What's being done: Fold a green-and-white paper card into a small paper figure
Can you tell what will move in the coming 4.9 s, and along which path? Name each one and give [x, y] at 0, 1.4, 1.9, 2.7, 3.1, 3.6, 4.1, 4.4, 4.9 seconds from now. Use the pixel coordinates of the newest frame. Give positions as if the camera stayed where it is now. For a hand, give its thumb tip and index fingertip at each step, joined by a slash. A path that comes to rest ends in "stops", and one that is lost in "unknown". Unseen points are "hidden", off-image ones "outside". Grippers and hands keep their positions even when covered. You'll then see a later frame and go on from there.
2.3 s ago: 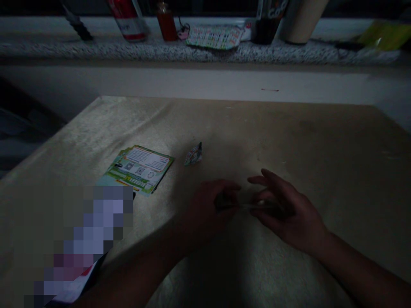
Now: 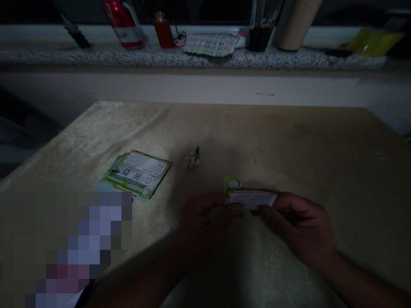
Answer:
left hand: [238, 205]/[238, 211] [240, 200]/[219, 206] [248, 207]/[221, 193] [249, 210]/[219, 196] [248, 214]/[211, 207] [248, 215]/[215, 209] [251, 214]/[220, 201] [248, 211]/[213, 201] [246, 214]/[222, 196]
right hand: [260, 209]/[265, 216] [258, 200]/[261, 209] [255, 202]/[261, 211] [252, 206]/[279, 197] [254, 209]/[275, 210] [252, 214]/[281, 206] [253, 214]/[284, 206] [253, 211]/[286, 206] [253, 209]/[278, 210]

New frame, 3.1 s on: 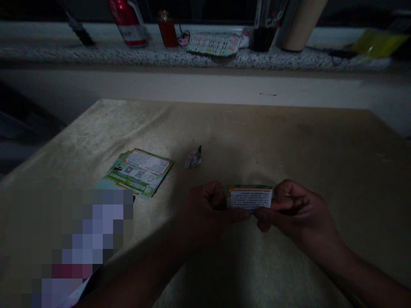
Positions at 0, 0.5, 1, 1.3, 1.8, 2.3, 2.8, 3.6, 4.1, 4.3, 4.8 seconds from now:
green-and-white paper card: [250, 198] [251, 200] [253, 200] [250, 196] [251, 198] [245, 206] [241, 203] [242, 202] [242, 198] stops
left hand: [250, 214]/[213, 206] [250, 215]/[217, 208] [253, 214]/[222, 200] [250, 211]/[215, 200] [248, 213]/[224, 196] [237, 210]/[244, 213] [233, 216]/[236, 221] [236, 224]/[243, 221] [236, 205]/[236, 206] [233, 203]/[232, 206] [233, 201]/[230, 206]
right hand: [256, 209]/[277, 210] [254, 214]/[283, 206] [255, 213]/[286, 206] [255, 210]/[288, 207] [255, 209]/[279, 210] [256, 215]/[252, 215] [254, 216]/[248, 213] [253, 208]/[249, 210] stops

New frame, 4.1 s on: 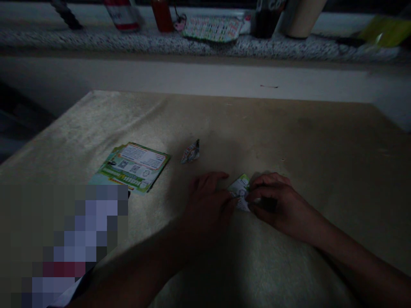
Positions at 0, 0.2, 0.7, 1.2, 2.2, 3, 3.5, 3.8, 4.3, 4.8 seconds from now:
left hand: [234, 201]/[235, 202] [232, 198]/[230, 202] [231, 197]/[228, 201] [232, 197]/[229, 200] [231, 196]/[229, 200] [231, 197]/[229, 200] [235, 203]/[237, 198] [233, 205]/[237, 196] [237, 205]/[237, 193] [247, 205]/[236, 194]
right hand: [252, 204]/[247, 204] [253, 203]/[247, 204] [252, 204]/[247, 204] [252, 204]/[248, 207] [252, 204]/[239, 194] [252, 207]/[233, 194] stops

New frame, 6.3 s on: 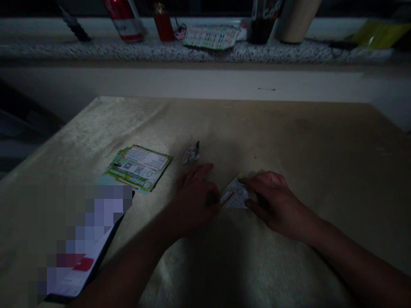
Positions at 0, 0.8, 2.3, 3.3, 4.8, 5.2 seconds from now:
green-and-white paper card: [236, 194] [235, 199] [237, 188] [249, 198] [239, 201] [237, 201]
left hand: [217, 205]/[218, 202] [228, 199]/[226, 167] [211, 175]/[209, 186] [243, 205]/[247, 206] [229, 203]/[240, 195] [233, 216]/[240, 196]
right hand: [249, 201]/[238, 183] [245, 199]/[245, 197] [259, 203]/[254, 206] [256, 202]/[256, 203] [254, 207]/[238, 198] [250, 213]/[240, 201]

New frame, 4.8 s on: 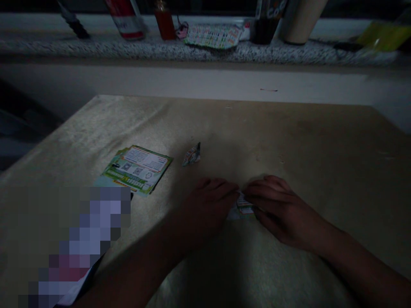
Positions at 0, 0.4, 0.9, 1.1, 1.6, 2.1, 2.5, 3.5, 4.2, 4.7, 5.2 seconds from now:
left hand: [231, 207]/[242, 198] [234, 220]/[243, 199] [233, 224]/[242, 202] [232, 221]/[243, 204] [228, 222]/[236, 206] [230, 211]/[236, 210] [228, 212]/[231, 213] [232, 208]/[230, 207] [231, 202]/[225, 203] [233, 201]/[226, 202] [231, 205]/[223, 205]
right hand: [257, 212]/[241, 202] [253, 217]/[242, 205] [253, 217]/[243, 206] [253, 219]/[242, 206] [251, 220]/[243, 206] [250, 219]/[242, 205] [251, 214]/[241, 206] [246, 207]/[244, 203] [246, 199]/[251, 204] [241, 203]/[252, 206] [241, 203]/[252, 206]

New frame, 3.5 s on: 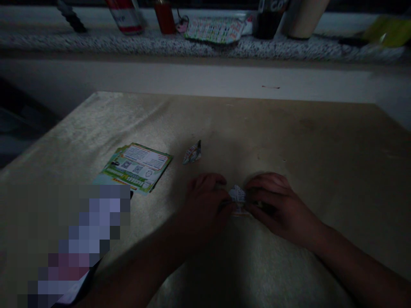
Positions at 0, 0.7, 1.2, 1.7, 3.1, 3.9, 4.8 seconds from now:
green-and-white paper card: [239, 199] [239, 201] [239, 200] [238, 200] [240, 205] [249, 215] [246, 213]
left hand: [233, 206]/[231, 206] [232, 201]/[226, 202] [233, 199]/[227, 201] [231, 203]/[224, 204] [226, 206]/[228, 194] [248, 203]/[242, 218] [249, 207]/[248, 213]
right hand: [247, 206]/[245, 202] [247, 198]/[252, 203] [242, 202]/[253, 205] [242, 202]/[253, 205] [248, 204]/[248, 201] [247, 224]/[254, 235] [258, 220]/[274, 240]

